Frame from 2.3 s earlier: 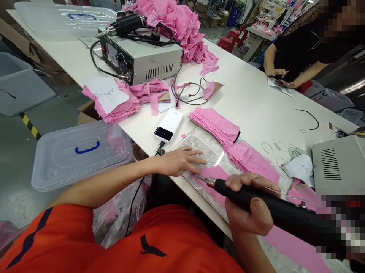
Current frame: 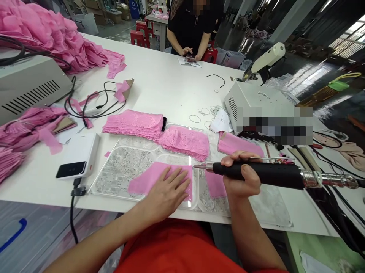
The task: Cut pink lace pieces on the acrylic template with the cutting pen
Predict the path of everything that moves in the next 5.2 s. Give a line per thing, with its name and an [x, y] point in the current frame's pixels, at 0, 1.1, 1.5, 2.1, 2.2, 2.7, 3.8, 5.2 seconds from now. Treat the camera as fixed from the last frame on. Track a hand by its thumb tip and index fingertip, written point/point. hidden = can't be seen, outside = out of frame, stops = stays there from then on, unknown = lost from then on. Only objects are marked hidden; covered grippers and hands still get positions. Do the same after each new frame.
black cutting pen: [271, 174] [259, 173] [241, 170] [227, 167] [222, 166] [212, 163] [193, 163] [159, 180]
left hand: [187, 193]/[190, 181] [167, 192]/[172, 180] [148, 187]/[155, 178] [145, 189]/[151, 181] [144, 190]/[150, 181] [142, 193]/[148, 183] [127, 207]/[133, 193] unknown
right hand: [242, 167]/[243, 158] [232, 166]/[232, 158] [216, 163]/[218, 157] [203, 162]/[204, 156] [199, 161]/[200, 155] [190, 158]/[192, 152] [173, 159]/[176, 153] [141, 177]/[141, 171]

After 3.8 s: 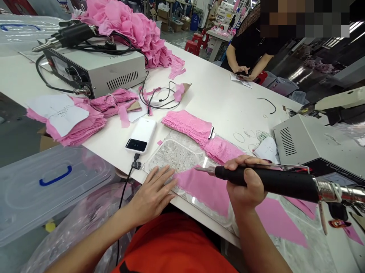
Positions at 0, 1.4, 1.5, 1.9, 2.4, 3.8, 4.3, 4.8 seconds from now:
black cutting pen: [275, 182] [243, 184] [244, 183] [280, 193] outside [364, 236] outside [362, 245]
right hand: [246, 169]/[248, 165] [216, 174]/[218, 168] [215, 174]/[216, 169] [245, 180]/[247, 172] outside/[361, 228] [318, 214]/[314, 207] [329, 231]/[324, 218] [323, 229]/[318, 218]

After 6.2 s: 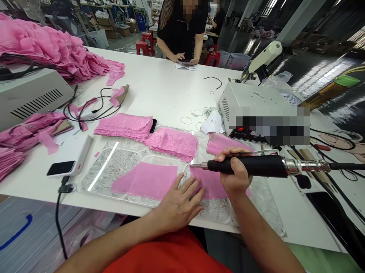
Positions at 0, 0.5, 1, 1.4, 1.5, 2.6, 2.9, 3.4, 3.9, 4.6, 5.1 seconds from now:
black cutting pen: [259, 166] [266, 168] [265, 173] [273, 175] [273, 177] [285, 170] [279, 168] [298, 170] [296, 170] [317, 174] [354, 190]
left hand: [203, 206]/[205, 191] [202, 213]/[205, 198] [199, 217]/[203, 204] [198, 218]/[203, 207] [198, 219]/[202, 208] [195, 187]/[198, 176] [196, 187]/[197, 175] [194, 186]/[196, 175] [194, 185]/[195, 175] [193, 184]/[196, 175] [201, 201]/[210, 192]
right hand: [232, 159]/[233, 154] [239, 164]/[239, 158] [238, 169]/[237, 164] [244, 172]/[241, 166] [246, 175]/[241, 168] [255, 161]/[257, 157] [250, 160]/[252, 156] [265, 161]/[266, 157] [266, 160]/[267, 158] [282, 161]/[283, 159] [308, 173]/[309, 170]

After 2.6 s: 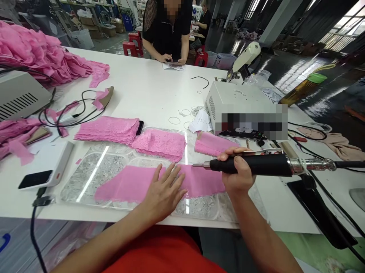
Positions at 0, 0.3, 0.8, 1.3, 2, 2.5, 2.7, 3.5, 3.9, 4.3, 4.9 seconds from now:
black cutting pen: [261, 165] [258, 164] [273, 165] [267, 166] [283, 168] [306, 178] [303, 182] [301, 180] [297, 177] [319, 192] [316, 193]
left hand: [183, 188]/[185, 176] [184, 187]/[185, 176] [182, 186]/[184, 176] [182, 185]/[183, 175] [181, 185]/[184, 175] [189, 201]/[198, 191] [195, 207]/[204, 198] [195, 208]/[203, 198] [198, 212]/[204, 198] stops
right hand: [235, 157]/[237, 153] [231, 156]/[232, 153] [244, 157]/[245, 153] [245, 156]/[246, 154] [260, 156]/[261, 154] [282, 165]/[283, 162] [285, 171]/[285, 167] [282, 168]/[282, 165] [280, 167]/[281, 164] [296, 178]/[297, 174] [297, 177]/[299, 175]

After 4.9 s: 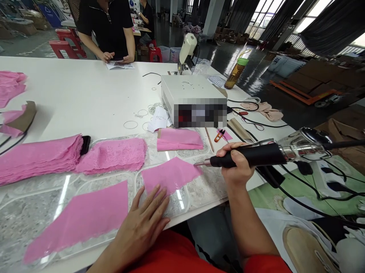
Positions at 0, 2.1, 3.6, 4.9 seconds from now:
black cutting pen: [258, 155] [200, 189] stops
pink lace piece with lining: [84, 218] [84, 218] [89, 231] [16, 170]
pink lace piece with lining: [170, 174] [164, 183] [88, 228] [9, 171]
left hand: [170, 217]/[172, 199] [169, 159]/[175, 164] [29, 266]/[39, 257] outside/[4, 182]
right hand: [234, 152]/[235, 149] [210, 207]/[210, 199] [127, 228]/[121, 234] [78, 157]/[80, 159]

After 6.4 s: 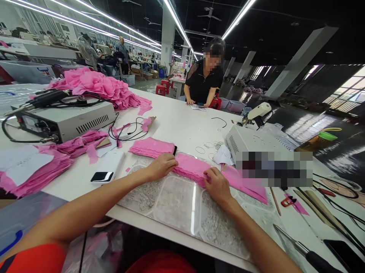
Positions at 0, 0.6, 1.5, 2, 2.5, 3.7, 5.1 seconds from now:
pink lace piece: [191, 165] [165, 194] [173, 193] stops
pink lace piece: hidden hidden [185, 164] [180, 163] [194, 165] [238, 214] [235, 217]
left hand: [175, 165]/[176, 168] [154, 177]/[158, 180] [171, 164]/[171, 169] [173, 162]/[173, 165] [194, 167]/[187, 166] [219, 223]/[227, 211] [234, 166]/[230, 168]
right hand: [208, 178]/[204, 176] [191, 186]/[186, 184] [190, 172]/[186, 169] [179, 164]/[177, 166] [195, 154]/[194, 155] [266, 235]/[264, 238] [255, 183]/[249, 179]

